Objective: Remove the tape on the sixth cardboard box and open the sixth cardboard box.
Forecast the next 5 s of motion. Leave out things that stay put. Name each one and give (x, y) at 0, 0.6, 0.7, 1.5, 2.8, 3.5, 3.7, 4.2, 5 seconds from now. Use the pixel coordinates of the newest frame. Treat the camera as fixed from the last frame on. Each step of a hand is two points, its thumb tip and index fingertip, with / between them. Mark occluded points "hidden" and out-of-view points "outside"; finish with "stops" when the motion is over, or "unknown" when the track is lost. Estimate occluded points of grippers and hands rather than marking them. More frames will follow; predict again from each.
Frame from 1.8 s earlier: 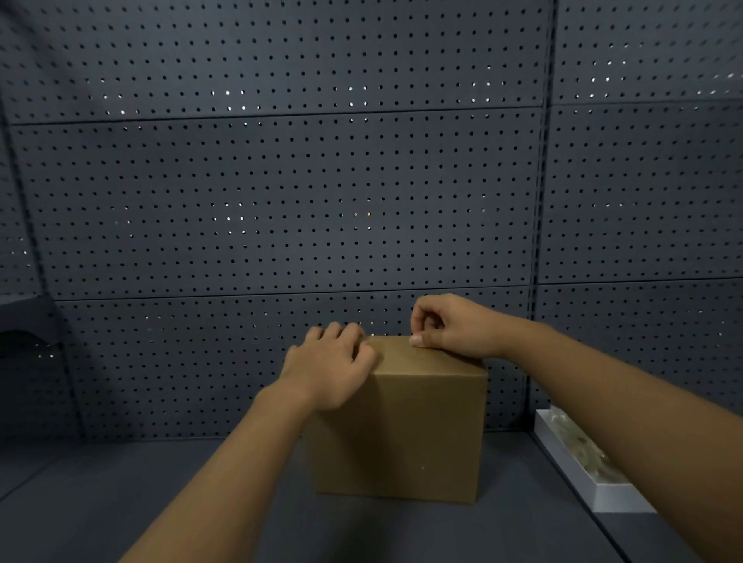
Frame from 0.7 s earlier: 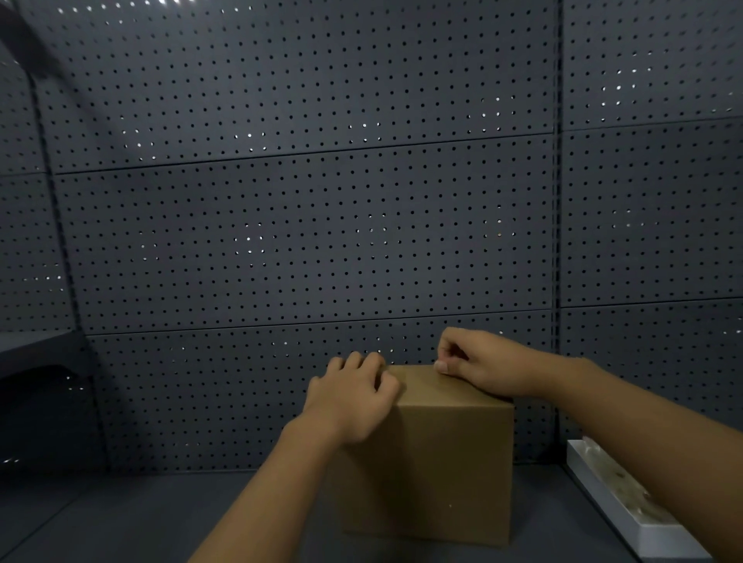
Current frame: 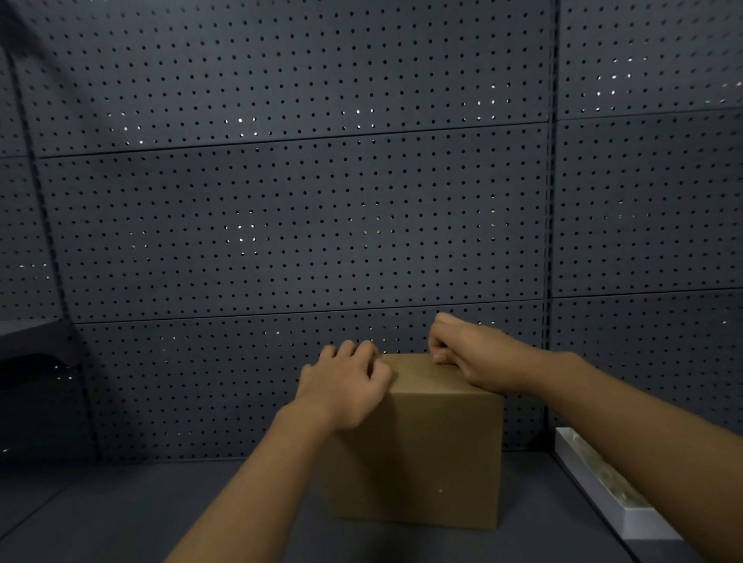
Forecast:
brown cardboard box: (414, 441) (416, 442) (415, 443) (411, 440) (417, 445) (419, 443) (420, 445) (431, 429) (453, 469)
clear tape strip: (439, 361) (446, 366) (447, 368) (472, 356) (504, 382) (506, 395) (501, 395) (478, 373) (382, 357)
left hand: (382, 358)/(376, 356) (381, 360)/(376, 358) (382, 361)/(375, 358) (379, 360)/(373, 355) (452, 361)/(430, 343) (452, 358)/(433, 341) (452, 358)/(433, 342) (413, 330)/(402, 323) (370, 344)/(379, 360)
right hand: (438, 350)/(442, 360) (437, 357)/(439, 356) (437, 364)/(441, 358) (455, 338)/(468, 336) (509, 366)/(504, 366) (486, 356)/(495, 400) (483, 373)/(476, 389) (477, 360)/(490, 369) (383, 339)/(390, 348)

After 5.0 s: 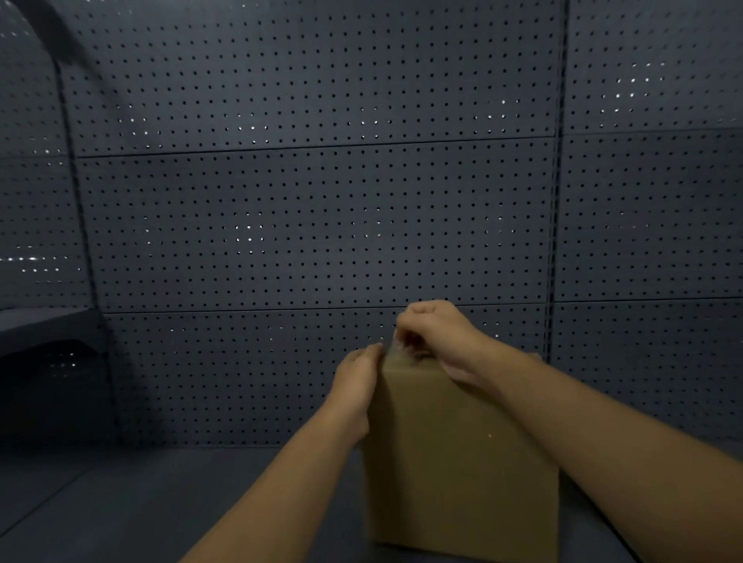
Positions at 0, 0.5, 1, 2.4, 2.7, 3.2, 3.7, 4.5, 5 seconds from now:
brown cardboard box: (459, 455) (460, 448) (461, 446) (446, 443) (428, 438) (419, 434) stops
clear tape strip: (397, 349) (444, 352) (494, 330) (539, 370) (519, 368) (508, 380) (516, 396) (517, 446) (485, 335)
left hand: (384, 339)/(392, 354) (385, 346)/(389, 329) (439, 340)/(429, 352) (497, 348)/(481, 351) (478, 346)/(461, 350) (463, 345)/(453, 350) (466, 345)/(455, 349) (464, 343)/(452, 343) (473, 340)/(463, 328)
right hand: (398, 333)/(404, 341) (440, 310)/(452, 323) (491, 292)/(505, 331) (546, 376)/(548, 367) (526, 374)/(534, 370) (509, 369)/(506, 372) (484, 353)/(500, 378) (523, 437)/(536, 442) (489, 324)/(503, 317)

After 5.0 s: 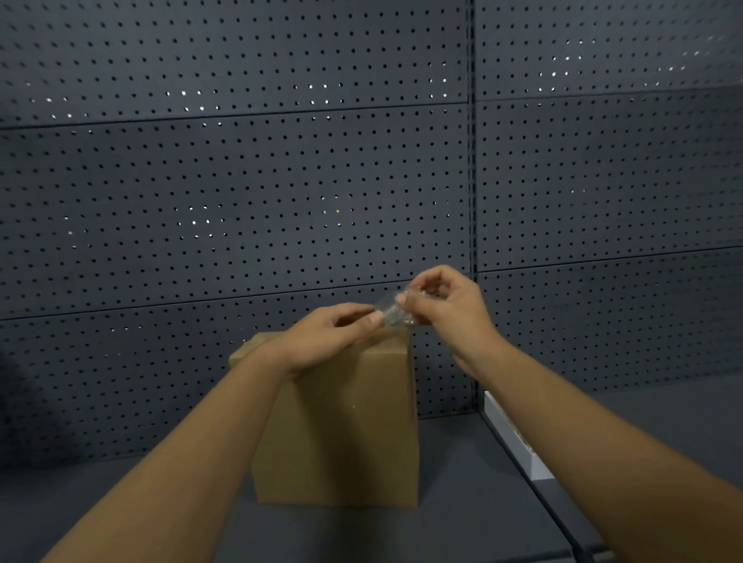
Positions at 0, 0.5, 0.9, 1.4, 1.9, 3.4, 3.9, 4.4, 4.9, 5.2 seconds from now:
clear tape strip: (397, 311) (364, 321) (364, 319) (374, 319) (364, 319) (364, 312) (379, 306) (506, 361) (521, 391) (521, 414)
left hand: (383, 317)/(380, 305) (368, 323)/(371, 335) (362, 329)/(356, 345) (363, 325)/(378, 329) (361, 324)/(371, 335) (363, 321)/(363, 332) (384, 326)/(374, 304) (390, 329)/(380, 321) stops
right hand: (400, 299)/(415, 291) (358, 318)/(364, 308) (351, 326)/(353, 316) (389, 308)/(388, 296) (374, 312)/(363, 298) (374, 297)/(372, 308) (399, 309)/(406, 302) (523, 347)/(512, 351) (549, 397)/(532, 402) (535, 426)/(535, 427)

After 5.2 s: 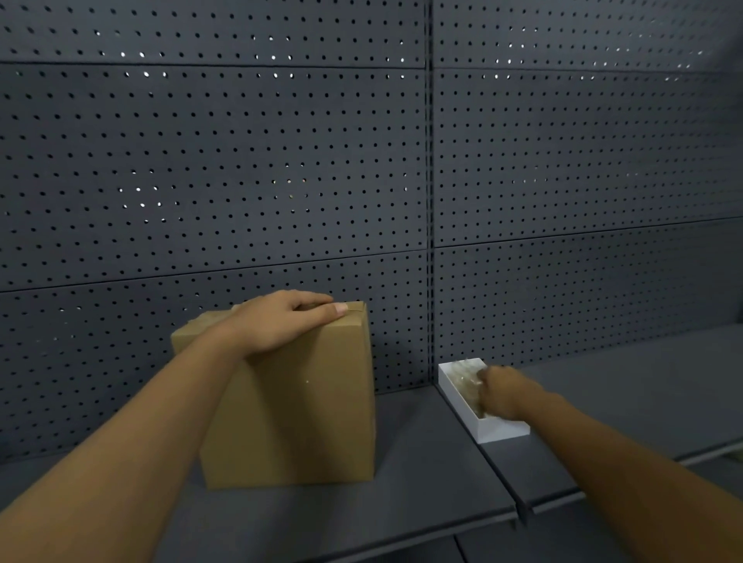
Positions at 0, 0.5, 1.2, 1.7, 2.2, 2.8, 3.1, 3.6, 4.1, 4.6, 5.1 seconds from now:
brown cardboard box: (284, 396) (283, 396) (281, 355) (271, 418) stops
left hand: (345, 300)/(337, 298) (344, 308)/(334, 296) (227, 276)/(212, 252) (190, 333)/(174, 297) (297, 302)/(294, 319) (300, 301)/(300, 317) (301, 303)/(301, 316) (300, 303)/(300, 312) (301, 302)/(301, 312) (302, 303)/(299, 319) (302, 304)/(299, 322)
right hand: (486, 394)/(486, 396) (469, 354)/(476, 355) (363, 281)/(364, 265) (325, 308)/(325, 309) (348, 308)/(332, 307) (352, 308)/(353, 310) (347, 312)/(353, 313) (344, 312)/(355, 317) (352, 306)/(362, 316) (347, 306)/(361, 313) (359, 306)/(361, 311)

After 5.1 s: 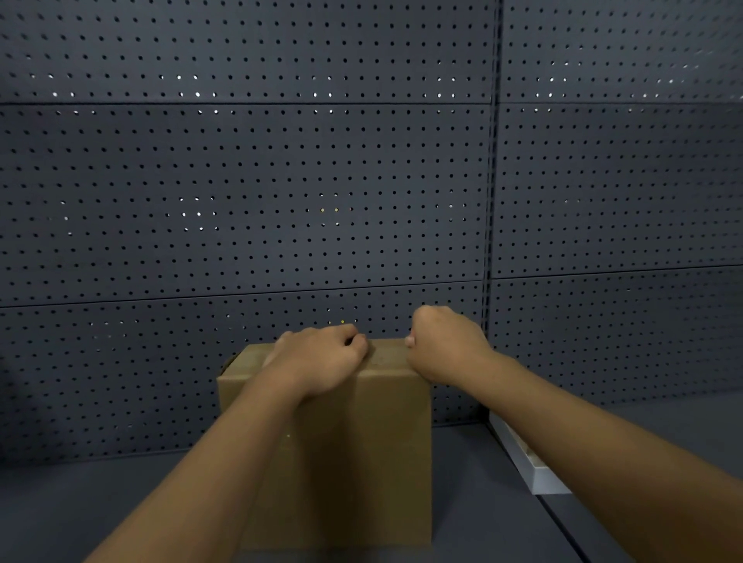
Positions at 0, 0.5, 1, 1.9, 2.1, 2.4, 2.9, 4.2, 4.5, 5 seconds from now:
brown cardboard box: (330, 445) (330, 444) (329, 445) (330, 443) (330, 445) (331, 444) (333, 444) (359, 435) (348, 442) (349, 444)
clear tape strip: (411, 349) (411, 347) (408, 351) (407, 354) (410, 347) (441, 356) (436, 374) (292, 342) (275, 352) (311, 347)
left hand: (364, 332)/(358, 349) (362, 331)/(356, 351) (363, 332)/(356, 350) (364, 329)/(357, 347) (363, 331)/(357, 346) (365, 329)/(360, 343) (391, 325)/(375, 337) (283, 326)/(301, 336) (258, 343)/(276, 336) (266, 340)/(288, 339)
right hand: (421, 337)/(425, 344) (411, 335)/(423, 350) (397, 337)/(408, 349) (395, 345)/(399, 349) (403, 335)/(403, 345) (438, 328)/(447, 337) (429, 364)/(427, 353) (281, 322)/(289, 317) (269, 326)/(273, 325) (328, 305)/(323, 295)

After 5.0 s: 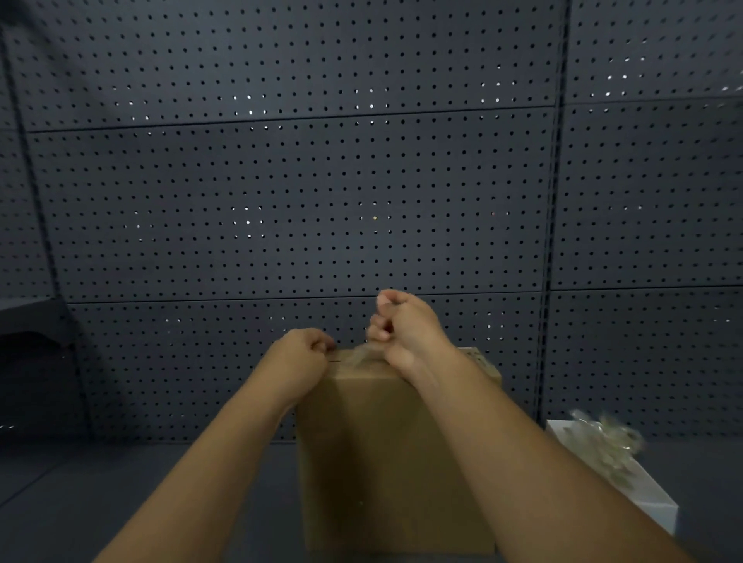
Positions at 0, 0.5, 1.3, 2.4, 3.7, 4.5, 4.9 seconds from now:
clear tape strip: (363, 353) (358, 354) (361, 352) (418, 353) (516, 378) (508, 390) (518, 359)
left hand: (320, 344)/(340, 344) (342, 334)/(342, 350) (344, 337)/(345, 343) (398, 331)/(386, 341) (447, 332)/(435, 338) (444, 337)/(439, 342) (453, 339)/(441, 342)
right hand: (380, 312)/(376, 302) (354, 312)/(348, 323) (355, 338)/(395, 345) (425, 338)/(447, 341) (505, 362)/(534, 367) (497, 383)/(504, 376) (533, 309)/(503, 349)

